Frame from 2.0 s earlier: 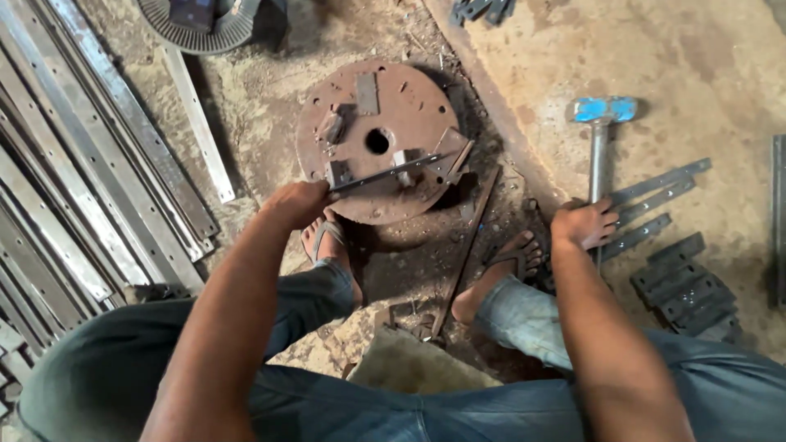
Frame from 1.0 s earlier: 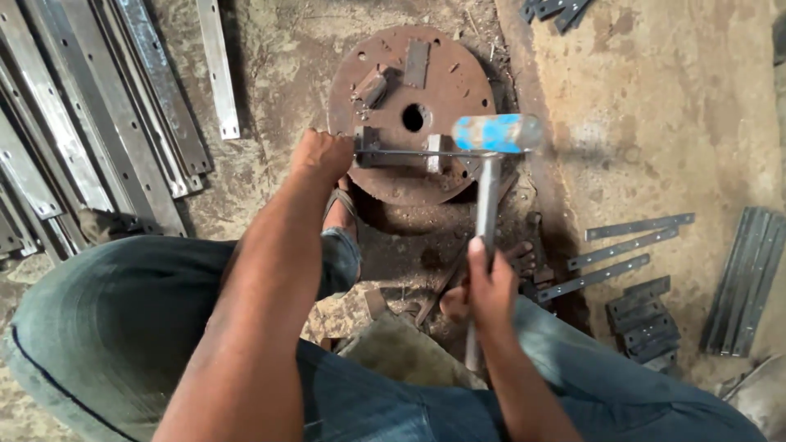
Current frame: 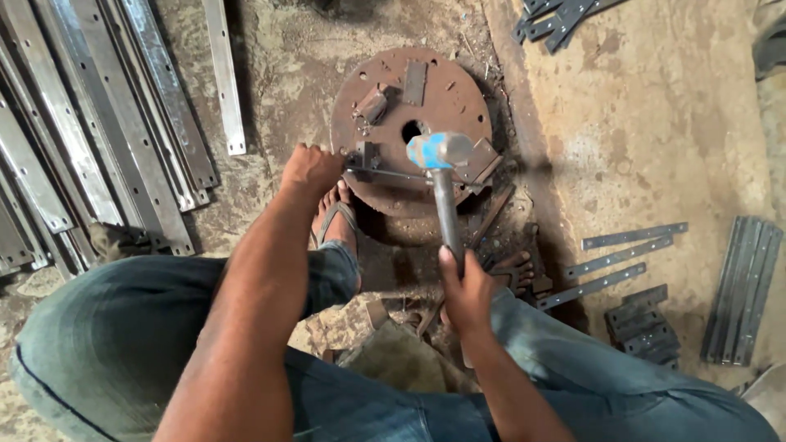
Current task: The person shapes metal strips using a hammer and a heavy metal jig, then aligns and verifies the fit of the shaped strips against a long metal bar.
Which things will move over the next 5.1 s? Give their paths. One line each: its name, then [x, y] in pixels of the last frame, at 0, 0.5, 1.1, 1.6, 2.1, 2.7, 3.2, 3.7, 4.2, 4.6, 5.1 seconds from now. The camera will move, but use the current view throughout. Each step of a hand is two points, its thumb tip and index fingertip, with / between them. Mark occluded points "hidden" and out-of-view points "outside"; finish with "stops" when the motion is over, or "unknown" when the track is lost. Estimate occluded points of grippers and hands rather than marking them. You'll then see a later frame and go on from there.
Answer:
blue-headed steel hammer: [446, 203] [453, 204] [431, 205] [428, 204] [437, 209] [439, 208] [448, 206] [418, 193] [432, 199] [460, 192] [612, 196]
grey metal strip with holes: [408, 177] [408, 169] [393, 158] [392, 164] [398, 162] [403, 164] [408, 155] [382, 159] [385, 163] [410, 158] [426, 164]
left hand: [335, 166]/[334, 168] [338, 171]/[336, 176] [351, 165]/[348, 167] [350, 167]/[349, 166] [346, 167]/[347, 165] [347, 170]/[347, 169] [344, 162]/[343, 166] [354, 161]/[349, 169] [351, 164]/[347, 167] [351, 161]/[350, 166] [355, 161]/[354, 161]
right hand: [445, 254]/[448, 266] [448, 252]/[450, 264] [429, 259]/[432, 268] [426, 256]/[432, 265] [431, 259]/[434, 268] [437, 248]/[442, 261] [445, 248]/[447, 262] [423, 240]/[432, 249] [428, 244]/[431, 258] [446, 239]/[446, 252] [581, 226]/[587, 236]

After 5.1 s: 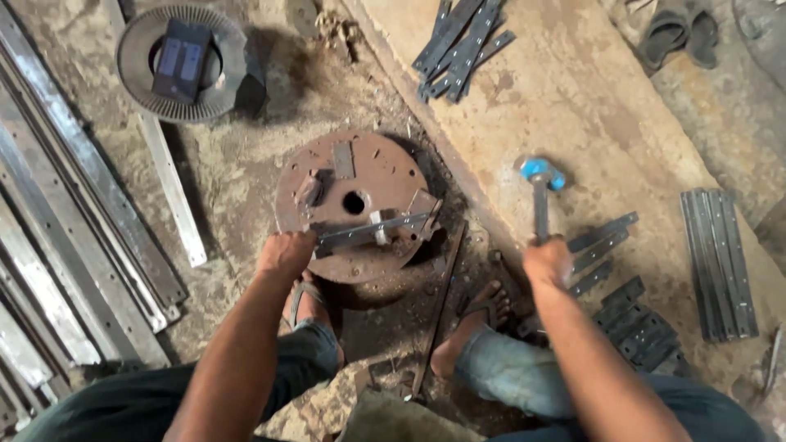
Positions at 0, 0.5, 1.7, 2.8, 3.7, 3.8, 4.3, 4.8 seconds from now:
blue-headed steel hammer: [540, 206] [559, 207] stops
grey metal strip with holes: [372, 227] [360, 227] [610, 235] [558, 270] [515, 274] [516, 276] [518, 273] [509, 266]
long rusty metal bar: [440, 309] [440, 309] [417, 304] [496, 248] [491, 252] [491, 253] [492, 257] [485, 245]
left hand: [305, 246]/[306, 246] [323, 271]/[318, 263] [429, 299]/[413, 290] [501, 252]/[505, 219] [494, 246]/[494, 220] [495, 246]/[494, 220] [497, 246]/[494, 220] [488, 239]/[485, 212]
right hand: [533, 239]/[544, 245] [477, 224]/[493, 205] [613, 239]/[591, 238] [568, 255]/[562, 231] [520, 261]/[513, 238] [520, 260]/[512, 241] [517, 265]/[513, 237] [509, 262]/[506, 229]

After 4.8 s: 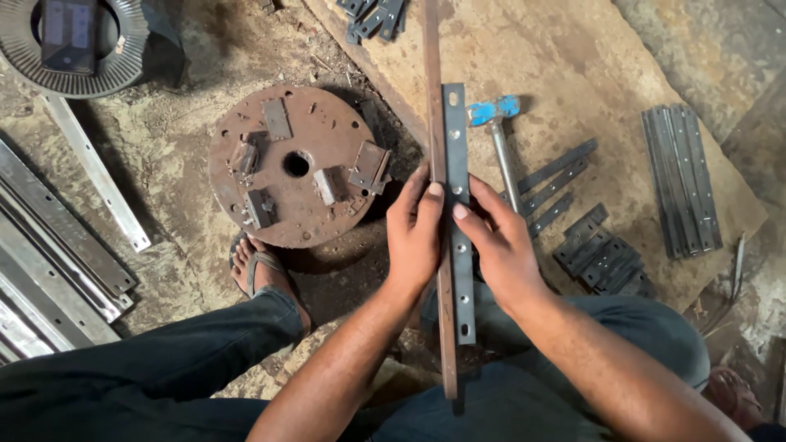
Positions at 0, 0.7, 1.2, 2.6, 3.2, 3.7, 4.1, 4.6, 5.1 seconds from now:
grey metal strip with holes: [459, 215] [464, 214] [456, 225] [483, 212] [475, 210] [474, 208] [468, 213] [471, 210] [445, 211]
long rusty metal bar: [440, 196] [431, 207] [430, 197] [472, 194] [464, 185] [463, 184] [457, 189] [446, 223] [424, 286]
left hand: [435, 189]/[434, 161] [436, 194]/[436, 152] [431, 203]/[427, 160] [468, 194]/[464, 165] [460, 191]/[458, 172] [459, 191]/[458, 172] [454, 192]/[451, 173] [446, 225]/[436, 206] [415, 253]/[405, 252]
right hand: [457, 210]/[454, 176] [462, 224]/[463, 175] [452, 233]/[453, 188] [485, 213]/[490, 181] [478, 207]/[476, 186] [476, 209]/[474, 188] [470, 211]/[468, 194] [469, 211]/[472, 189] [447, 226]/[445, 213]

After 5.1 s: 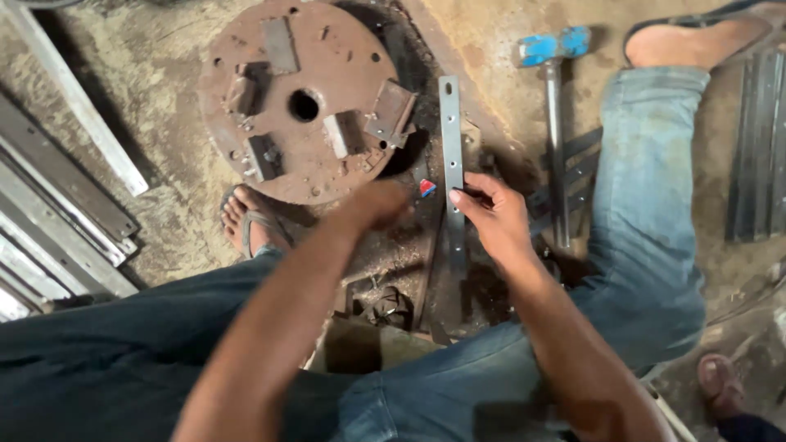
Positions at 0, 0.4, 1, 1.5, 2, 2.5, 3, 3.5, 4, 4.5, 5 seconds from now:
blue-headed steel hammer: [554, 117] [554, 117] [554, 117] [554, 117] [532, 107] [317, 187] [300, 205] [308, 217] [306, 215] [306, 199] [292, 205]
grey metal strip with holes: [453, 178] [328, 162] [262, 163] [296, 156] [295, 159] [276, 158] [266, 159] [279, 164] [283, 164] [281, 161] [274, 151]
left hand: [411, 212]/[399, 208] [223, 170]/[208, 146] [222, 193]/[217, 182] [213, 184]/[218, 183] [223, 189]/[221, 189] [216, 190]/[211, 197] [216, 189]/[215, 195] [224, 196]/[219, 202] [211, 202]/[216, 202] [223, 191]/[221, 196] [234, 186]/[233, 191]
right hand: [454, 197]/[453, 179] [353, 184]/[355, 167] [255, 169]/[245, 160] [508, 147]/[551, 126] [520, 140]/[538, 131] [348, 226]/[365, 225] [342, 250]/[355, 252] [340, 250]/[352, 245] [341, 251]/[352, 246] [352, 249]/[362, 256] [341, 249]/[351, 250]

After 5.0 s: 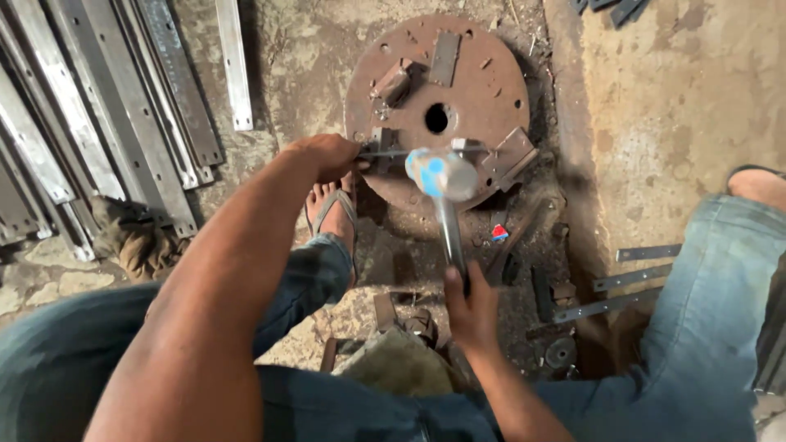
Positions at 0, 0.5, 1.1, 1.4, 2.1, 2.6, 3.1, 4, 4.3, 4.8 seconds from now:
blue-headed steel hammer: [447, 217] [433, 214] [480, 227] [482, 206] [459, 206] [451, 201] [446, 204] [591, 208] [638, 204] [649, 213]
grey metal strip with holes: [411, 152] [459, 171] [428, 163] [420, 168] [413, 156] [403, 152] [398, 146] [416, 137] [513, 126] [582, 198]
left hand: [363, 166]/[353, 169] [363, 167]/[345, 187] [377, 163]/[366, 171] [377, 167]/[363, 170] [372, 164]/[365, 173] [372, 160]/[358, 157] [355, 156]/[341, 155] [370, 160]/[349, 165] [465, 177]/[443, 192] [563, 214]/[552, 261]
right hand: [451, 272]/[450, 273] [441, 270]/[449, 277] [470, 274]/[468, 276] [477, 266]/[474, 275] [454, 252]/[455, 261] [453, 252]/[453, 261] [452, 257]/[454, 266] [561, 238]/[556, 252] [604, 232]/[614, 238] [597, 198]/[570, 187]

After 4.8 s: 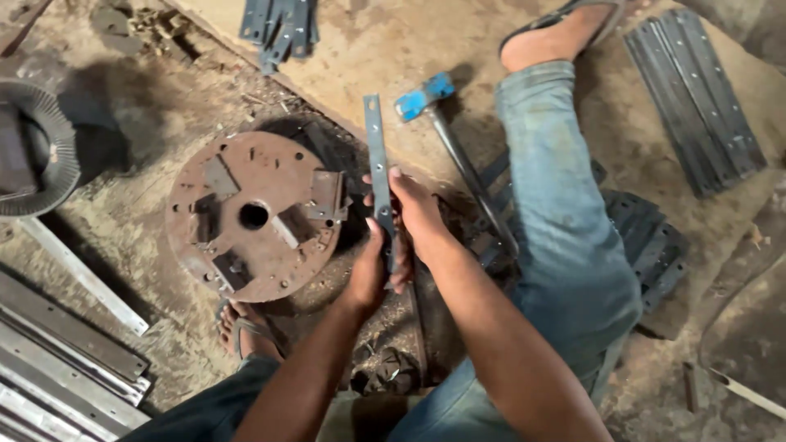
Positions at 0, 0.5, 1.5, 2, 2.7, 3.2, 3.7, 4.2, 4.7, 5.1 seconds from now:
grey metal strip with holes: [381, 190] [482, 166] [501, 182] [507, 194] [452, 212] [428, 237] [423, 237] [427, 231] [423, 234] [448, 223]
long rusty metal bar: [415, 313] [415, 313] [415, 313] [418, 274] [396, 229] [387, 241] [391, 242] [394, 242] [388, 245] [382, 242]
left hand: [367, 220]/[399, 255] [419, 269]/[397, 270] [430, 275]/[415, 275] [415, 271]/[396, 266] [398, 214]/[394, 188] [403, 208]/[404, 185] [401, 211]/[399, 187] [404, 217]/[404, 190] [398, 214]/[396, 186] [388, 209]/[388, 187]
right hand: [396, 177]/[380, 183] [501, 177]/[467, 160] [496, 171]/[504, 155] [513, 179]/[512, 162] [452, 210]/[457, 180] [428, 230]/[429, 201] [422, 230]/[425, 201] [426, 226]/[429, 198] [420, 229]/[417, 213] [470, 211]/[443, 209]

